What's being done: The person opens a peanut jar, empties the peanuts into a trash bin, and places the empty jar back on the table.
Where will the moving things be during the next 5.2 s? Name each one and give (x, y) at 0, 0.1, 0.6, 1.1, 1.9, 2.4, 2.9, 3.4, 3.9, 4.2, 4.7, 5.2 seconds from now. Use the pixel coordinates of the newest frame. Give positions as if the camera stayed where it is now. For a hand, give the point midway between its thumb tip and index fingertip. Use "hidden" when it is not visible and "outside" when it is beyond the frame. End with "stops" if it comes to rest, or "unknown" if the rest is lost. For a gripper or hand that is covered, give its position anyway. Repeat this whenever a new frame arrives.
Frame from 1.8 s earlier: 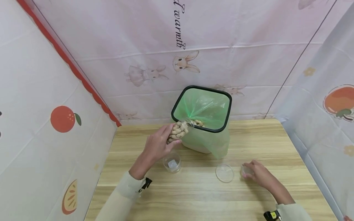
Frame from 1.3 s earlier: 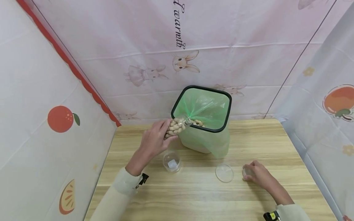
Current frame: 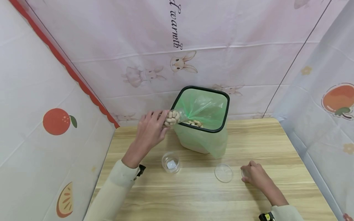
clear plastic peanut jar: (164, 120) (164, 120) (163, 117) (163, 116) (163, 114) stops
left hand: (167, 119) (167, 118) (167, 115) (167, 113) (165, 110) stops

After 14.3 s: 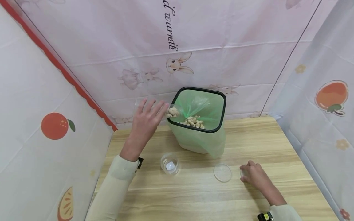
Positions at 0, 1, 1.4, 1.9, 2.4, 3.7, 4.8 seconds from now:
clear plastic peanut jar: (159, 109) (159, 108) (159, 107) (160, 107) (161, 109) (161, 108) (155, 117)
left hand: (160, 107) (160, 106) (160, 105) (161, 106) (163, 106) (162, 105) (157, 115)

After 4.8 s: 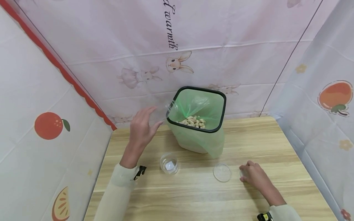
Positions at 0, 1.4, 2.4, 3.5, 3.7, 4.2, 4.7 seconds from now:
clear plastic peanut jar: (154, 117) (175, 154) (189, 162) (193, 164) stops
left hand: (157, 115) (175, 153) (187, 162) (190, 164) stops

